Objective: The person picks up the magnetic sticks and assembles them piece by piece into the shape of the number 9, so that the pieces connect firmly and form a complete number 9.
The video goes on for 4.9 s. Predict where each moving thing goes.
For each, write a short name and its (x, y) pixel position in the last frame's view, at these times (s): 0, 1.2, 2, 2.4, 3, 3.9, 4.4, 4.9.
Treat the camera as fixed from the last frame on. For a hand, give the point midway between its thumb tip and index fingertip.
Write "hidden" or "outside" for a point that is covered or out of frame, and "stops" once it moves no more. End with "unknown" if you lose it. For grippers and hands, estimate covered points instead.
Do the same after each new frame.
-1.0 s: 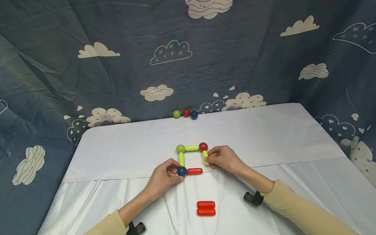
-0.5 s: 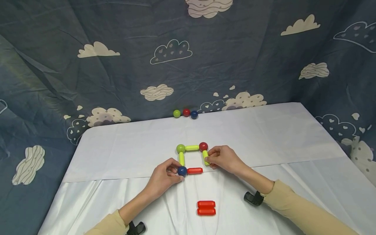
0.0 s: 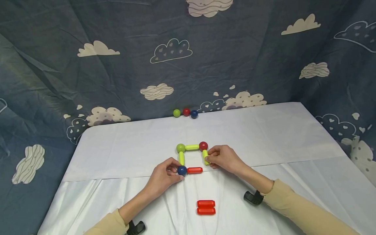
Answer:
blue magnetic ball: (194, 114) (194, 114) (194, 114) (194, 114) (198, 115) (210, 164) (208, 170) (208, 170)
right hand: (212, 157) (212, 157) (210, 127) (200, 112) (202, 115) (215, 165) (213, 172) (213, 172)

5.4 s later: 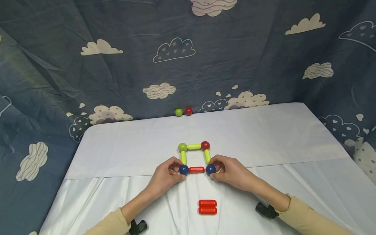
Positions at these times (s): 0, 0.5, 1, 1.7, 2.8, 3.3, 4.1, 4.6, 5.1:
left hand: (190, 170) (195, 167) (201, 170) (203, 171) (201, 147) stops

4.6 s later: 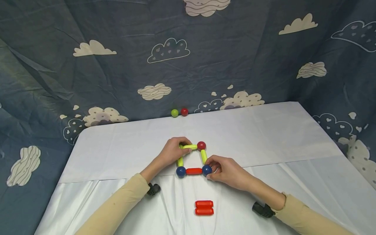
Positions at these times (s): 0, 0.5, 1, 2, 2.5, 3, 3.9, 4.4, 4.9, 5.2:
right hand: (211, 172) (211, 172) (211, 171) (209, 154) stops

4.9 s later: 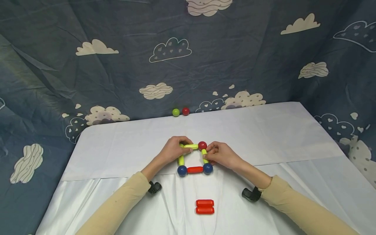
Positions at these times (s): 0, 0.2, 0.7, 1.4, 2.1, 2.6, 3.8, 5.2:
red magnetic stick: (205, 203) (205, 203) (205, 203) (205, 203) (205, 203) (205, 203) (205, 203) (210, 184)
left hand: (198, 147) (198, 147) (198, 147) (197, 146) (190, 143) (186, 153) (213, 202) (216, 183)

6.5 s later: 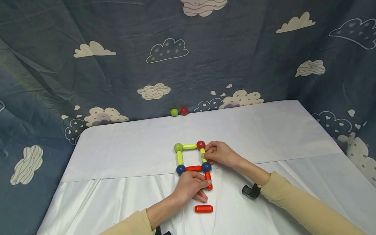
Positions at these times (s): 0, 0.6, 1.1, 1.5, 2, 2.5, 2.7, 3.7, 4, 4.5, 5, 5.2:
green magnetic ball: (175, 112) (175, 112) (175, 112) (175, 112) (175, 112) (175, 112) (175, 113) (193, 124) (200, 155) (209, 193) (211, 195) (212, 195)
left hand: (215, 180) (215, 180) (215, 180) (213, 181) (186, 141) (177, 115) (180, 111) (199, 124) (208, 156) (215, 193) stops

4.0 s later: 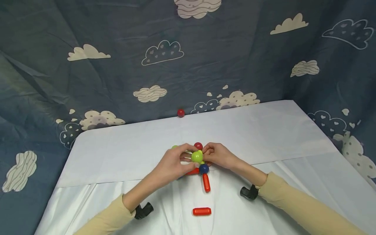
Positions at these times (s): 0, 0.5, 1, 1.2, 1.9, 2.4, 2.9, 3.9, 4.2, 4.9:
green magnetic ball: (197, 157) (206, 195) (209, 197) stops
left hand: (204, 158) (212, 195) (214, 196) (214, 196) (214, 196) (214, 196) (214, 197) (214, 196) (213, 196) (204, 211)
right hand: (207, 155) (206, 155) (206, 155) (206, 155) (206, 155) (206, 155) (208, 155) (211, 178) stops

